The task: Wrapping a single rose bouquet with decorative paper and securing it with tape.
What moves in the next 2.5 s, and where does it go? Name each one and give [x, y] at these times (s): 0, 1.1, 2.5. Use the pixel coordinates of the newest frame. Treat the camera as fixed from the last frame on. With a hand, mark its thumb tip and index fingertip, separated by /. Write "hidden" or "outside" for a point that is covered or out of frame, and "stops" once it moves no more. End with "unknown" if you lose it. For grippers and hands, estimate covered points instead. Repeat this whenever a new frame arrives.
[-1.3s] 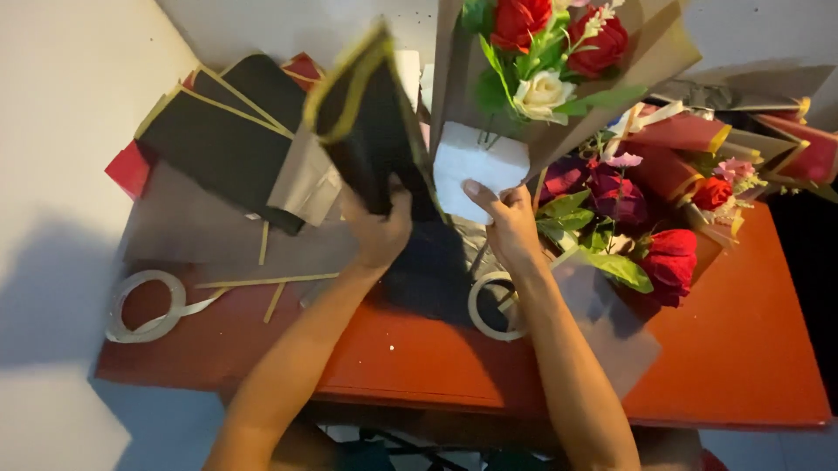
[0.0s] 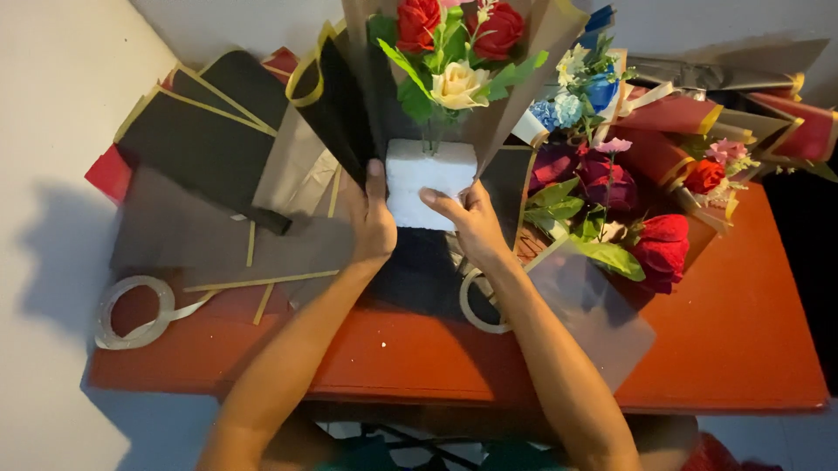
folded black wrapping paper with gold trim: [335, 107] [366, 114] [356, 127]
left hand: [376, 161]/[365, 121] [386, 177]/[375, 127] [408, 178]/[376, 129]
right hand: [426, 198]/[435, 165] [430, 199]/[438, 159] [420, 196]/[415, 172]

